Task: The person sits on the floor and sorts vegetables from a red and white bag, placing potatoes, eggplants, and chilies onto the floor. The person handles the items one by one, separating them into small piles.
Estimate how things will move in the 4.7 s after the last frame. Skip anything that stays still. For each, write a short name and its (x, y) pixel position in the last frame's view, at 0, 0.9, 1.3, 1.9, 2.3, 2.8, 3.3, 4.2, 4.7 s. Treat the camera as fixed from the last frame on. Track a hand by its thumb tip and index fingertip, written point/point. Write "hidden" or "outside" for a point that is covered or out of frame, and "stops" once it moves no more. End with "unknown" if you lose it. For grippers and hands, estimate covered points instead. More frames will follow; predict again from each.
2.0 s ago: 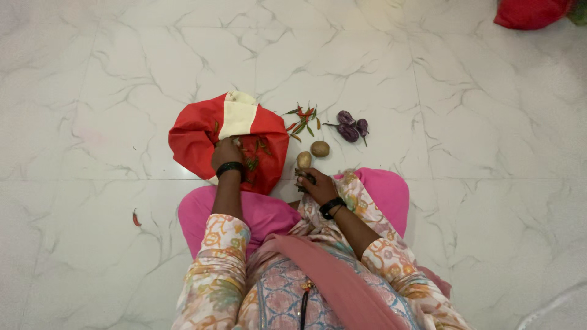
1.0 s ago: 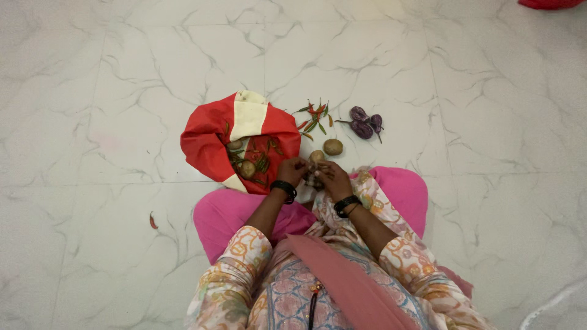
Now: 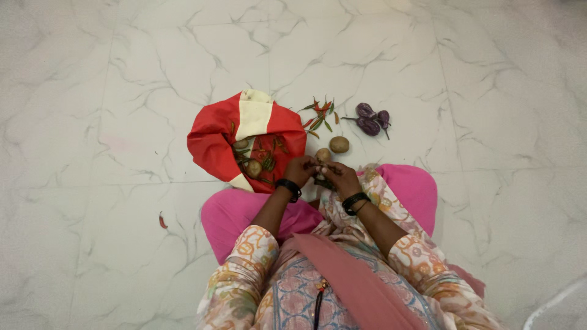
dark green chili: (322, 166) (320, 166) (320, 167) (304, 160) (310, 104) stops
left hand: (319, 168)/(318, 165) (318, 169)/(316, 164) (318, 168)/(316, 164) (297, 158)/(297, 155) (285, 131)/(280, 121) (264, 151)/(261, 143) (266, 164)/(259, 156) (307, 174)/(311, 169) (310, 171)/(310, 169)
right hand: (325, 170)/(323, 165) (325, 168)/(323, 164) (325, 168)/(324, 163) (318, 174)/(321, 169) (316, 179)/(316, 173) (315, 180)/(315, 174) (316, 180)/(316, 173) (325, 167)/(322, 160) (317, 175)/(315, 162)

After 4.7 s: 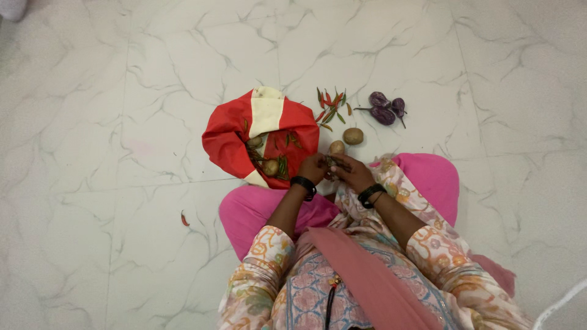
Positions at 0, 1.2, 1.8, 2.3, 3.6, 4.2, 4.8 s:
olive green chili: (330, 162) (335, 162) (336, 163) (339, 160) (340, 161) (338, 159) (344, 160)
bunch of green chili stems: (334, 171) (343, 173) (342, 174) (345, 174) (349, 174) (343, 173) (351, 171)
left hand: (328, 165)/(328, 163) (335, 164)/(331, 164) (332, 164)/(331, 165) (336, 162)/(334, 162) stops
right hand: (333, 169)/(331, 156) (340, 163)/(337, 161) (340, 169)/(338, 165) (343, 162)/(340, 162) (346, 158)/(343, 163) (341, 165)/(339, 158) (348, 162)/(346, 157)

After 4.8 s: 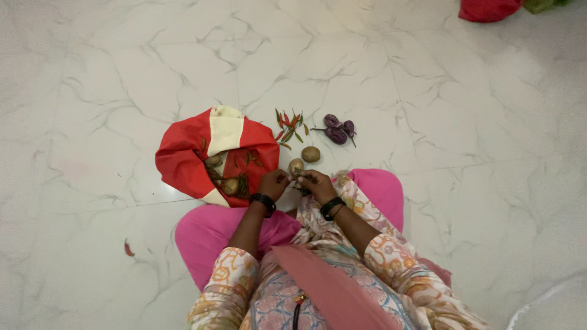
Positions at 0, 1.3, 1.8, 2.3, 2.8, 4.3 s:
olive green chili: (295, 178) (289, 175) (282, 170) (282, 179) (279, 138) (279, 138)
bunch of green chili stems: (303, 188) (305, 190) (306, 190) (290, 203) (286, 209) (287, 202)
left hand: (291, 178)/(287, 178) (287, 171)/(285, 171) (279, 166)/(276, 168) (284, 176)/(286, 173) (263, 160)/(257, 157) (225, 162)/(217, 163)
right hand: (300, 179)/(298, 175) (301, 179)/(301, 176) (301, 181)/(302, 176) (288, 202)/(290, 195) (285, 210)/(285, 203) (284, 203)/(286, 197)

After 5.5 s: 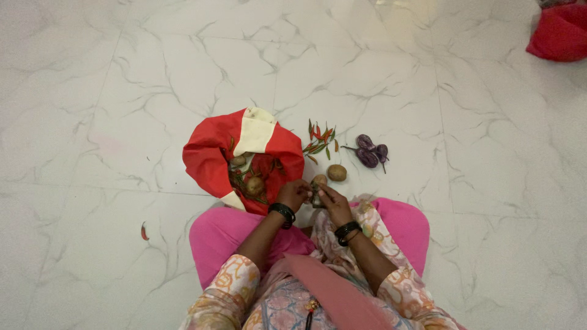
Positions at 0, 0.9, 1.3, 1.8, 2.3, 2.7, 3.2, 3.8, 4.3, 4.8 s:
small green chili: (312, 191) (321, 191) (310, 189) (308, 191) (309, 189) (311, 190) (310, 190) (313, 194) (312, 192) (297, 184)
bunch of green chili stems: (317, 201) (326, 205) (314, 204) (313, 206) (315, 204) (315, 206) (316, 206) (317, 208) (317, 207) (303, 210)
left hand: (311, 193)/(311, 190) (316, 191)/(315, 188) (308, 194)/(305, 189) (306, 192)/(304, 189) (309, 192)/(306, 189) (308, 193)/(308, 189) (309, 193)/(308, 188) (309, 195)/(307, 190) (309, 192)/(306, 188) (293, 184)/(287, 184)
right hand: (321, 191)/(318, 184) (326, 196)/(327, 192) (316, 192)/(315, 189) (313, 193)/(311, 190) (314, 192)/(311, 190) (315, 194)/(312, 190) (316, 194)/(312, 190) (317, 195)/(313, 192) (317, 194)/(314, 192) (302, 206)/(302, 201)

